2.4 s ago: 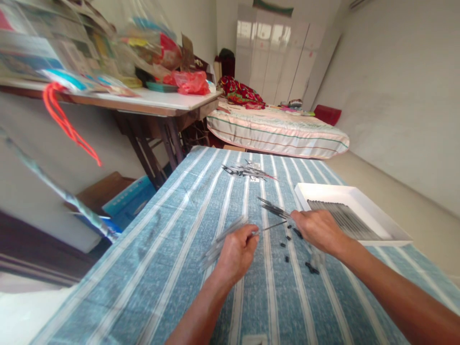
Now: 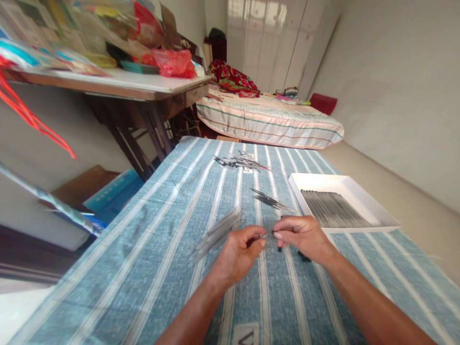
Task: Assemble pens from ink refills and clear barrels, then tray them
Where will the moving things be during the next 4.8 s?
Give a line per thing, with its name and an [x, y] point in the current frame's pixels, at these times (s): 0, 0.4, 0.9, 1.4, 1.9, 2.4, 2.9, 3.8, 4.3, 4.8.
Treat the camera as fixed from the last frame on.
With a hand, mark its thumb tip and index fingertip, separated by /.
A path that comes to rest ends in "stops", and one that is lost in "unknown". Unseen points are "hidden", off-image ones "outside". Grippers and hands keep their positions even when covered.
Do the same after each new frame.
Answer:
clear pen barrel: [252, 241] [253, 242] [253, 245] [254, 247] [253, 248] [254, 248] [255, 247] [259, 244] [260, 242] [255, 230]
small black pen end cap: [272, 233] [269, 236] [267, 240] [266, 239] [265, 238] [266, 242] [267, 241] [271, 234] [273, 230] [259, 216]
left hand: [266, 242]/[269, 239] [267, 244]/[271, 245] [268, 248]/[271, 251] [268, 250]/[267, 246] [267, 249]/[266, 246] [268, 250]/[268, 247] [269, 251]/[270, 248] [269, 247]/[271, 244] [264, 244]/[264, 247] [261, 236]/[257, 237]
right hand: [274, 235]/[274, 234] [271, 238]/[269, 239] [270, 241]/[268, 244] [268, 239]/[278, 252] [268, 238]/[278, 252] [268, 239]/[276, 250] [267, 240]/[275, 250] [270, 234]/[280, 247] [278, 221]/[289, 235] [302, 237]/[305, 241]

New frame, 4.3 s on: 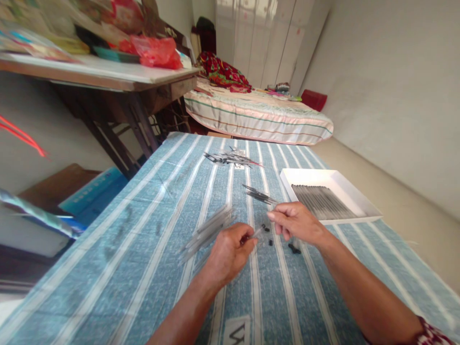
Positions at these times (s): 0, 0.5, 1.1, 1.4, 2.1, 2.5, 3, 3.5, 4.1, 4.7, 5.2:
clear pen barrel: [250, 239] [245, 226] [245, 231] [246, 232] [240, 229] [239, 227] [292, 209] [321, 198] [321, 198] hidden hidden
small black pen end cap: [264, 226] [250, 213] [225, 208] [227, 209] [220, 208] [220, 206] [273, 197] hidden hidden hidden hidden
left hand: [254, 240]/[255, 243] [251, 232]/[247, 234] [245, 220]/[242, 219] [247, 222]/[244, 223] [242, 219]/[240, 224] [243, 217]/[241, 223] [250, 218]/[245, 215] [252, 227]/[251, 227] [255, 230]/[252, 231] [249, 229]/[247, 228] [229, 230]/[229, 235]
right hand: [268, 217]/[279, 230] [293, 232]/[296, 235] [270, 258]/[273, 259] [264, 256]/[268, 257] [258, 249]/[259, 257] [257, 246]/[260, 257] [294, 214]/[294, 220] [321, 204]/[321, 207] [320, 203]/[320, 208] [320, 202]/[321, 210] [306, 207]/[312, 220]

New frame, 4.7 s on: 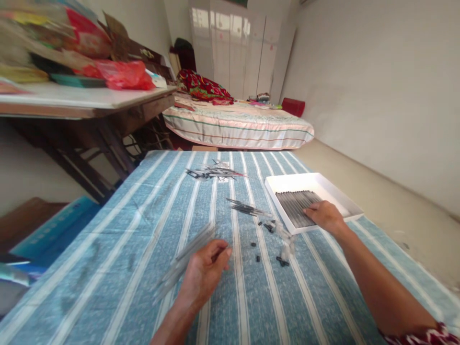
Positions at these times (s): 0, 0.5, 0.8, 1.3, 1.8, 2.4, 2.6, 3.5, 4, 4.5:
black ink refill: hidden hidden hidden hidden hidden hidden hidden [247, 214] [250, 220] [243, 239]
left hand: [232, 251]/[231, 250] [212, 255]/[213, 260] [209, 265]/[210, 269] [224, 252]/[224, 257] [228, 253]/[230, 254] [231, 257]/[234, 261] [232, 258]/[234, 263] [231, 260]/[233, 265] [224, 257]/[228, 261] [226, 256]/[232, 253]
right hand: [305, 209]/[307, 217] [290, 217]/[298, 229] [276, 229]/[282, 240] [278, 232]/[279, 234] [271, 226]/[274, 228] [264, 227]/[264, 227] [261, 222]/[263, 224] [259, 220]/[259, 216] [260, 221]/[261, 223] [262, 231]/[261, 233]

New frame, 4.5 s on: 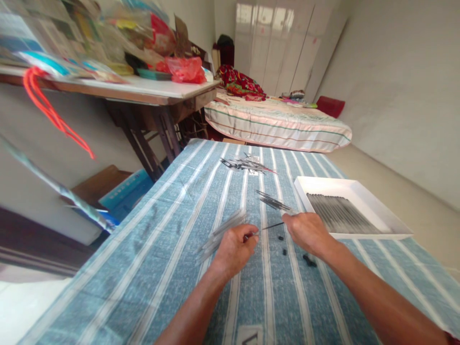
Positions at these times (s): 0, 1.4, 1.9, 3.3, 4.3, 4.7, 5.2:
clear pen barrel: [247, 237] [252, 233] [252, 237] [255, 243] [257, 247] stops
left hand: [258, 237]/[262, 236] [263, 236]/[267, 226] [265, 240]/[270, 234] [270, 247]/[274, 249] [267, 250]/[269, 257] stops
right hand: [292, 223]/[289, 225] [299, 218]/[296, 217] [287, 217]/[287, 221] [271, 242]/[273, 242] [270, 247]/[271, 248] [271, 248]/[272, 248] [269, 242]/[278, 258]

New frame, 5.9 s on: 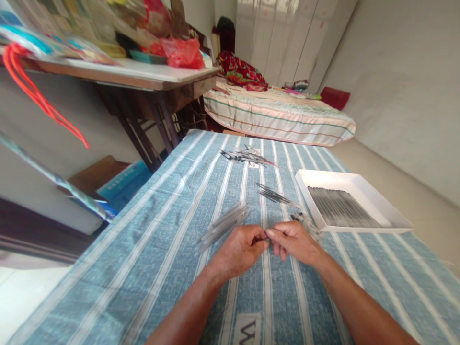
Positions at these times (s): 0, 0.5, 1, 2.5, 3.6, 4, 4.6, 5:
clear pen barrel: [255, 241] [256, 241] [257, 241] [256, 233] [252, 228] [252, 224] [257, 226] [258, 224]
small black pen end cap: [268, 238] [268, 236] [271, 237] [265, 226] [245, 203] [232, 203] [230, 204] [233, 209]
clear pen tip cone: hidden hidden hidden hidden [303, 238] [287, 249] [284, 245] [281, 239]
left hand: [266, 244]/[267, 251] [265, 243]/[268, 251] [267, 244]/[267, 252] [263, 236]/[258, 240] [257, 216]/[251, 218] [249, 211]/[246, 211] [249, 211]/[244, 212] [252, 212]/[248, 215]
right hand: [268, 233]/[274, 248] [268, 234]/[272, 244] [268, 234]/[274, 246] [318, 227]/[314, 232] [301, 240]/[300, 238] [289, 251]/[290, 250] [282, 248]/[284, 247] [280, 244]/[279, 239]

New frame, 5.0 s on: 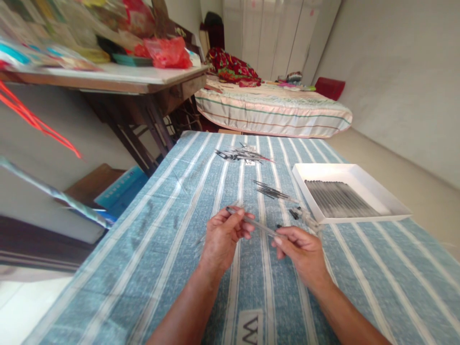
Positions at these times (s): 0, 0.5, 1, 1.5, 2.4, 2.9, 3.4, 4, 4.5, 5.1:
clear pen barrel: [254, 222] [256, 224] [255, 224] [329, 190] [337, 194] hidden hidden hidden hidden hidden
small black pen end cap: [228, 209] [229, 211] [233, 206] [317, 175] hidden hidden hidden hidden hidden hidden
left hand: [246, 211]/[243, 214] [250, 214]/[246, 217] [251, 212]/[249, 216] [261, 219]/[259, 221] [262, 226]/[261, 229] [263, 228]/[262, 231] [238, 216]/[238, 218] [235, 227]/[237, 232] [236, 232]/[241, 235] [237, 231]/[241, 230]
right hand: [276, 240]/[276, 235] [276, 238]/[276, 235] [268, 238]/[270, 247] [334, 199]/[333, 203] [338, 197]/[338, 201] [337, 196]/[338, 201] [316, 205]/[319, 217] [286, 206]/[288, 212] unknown

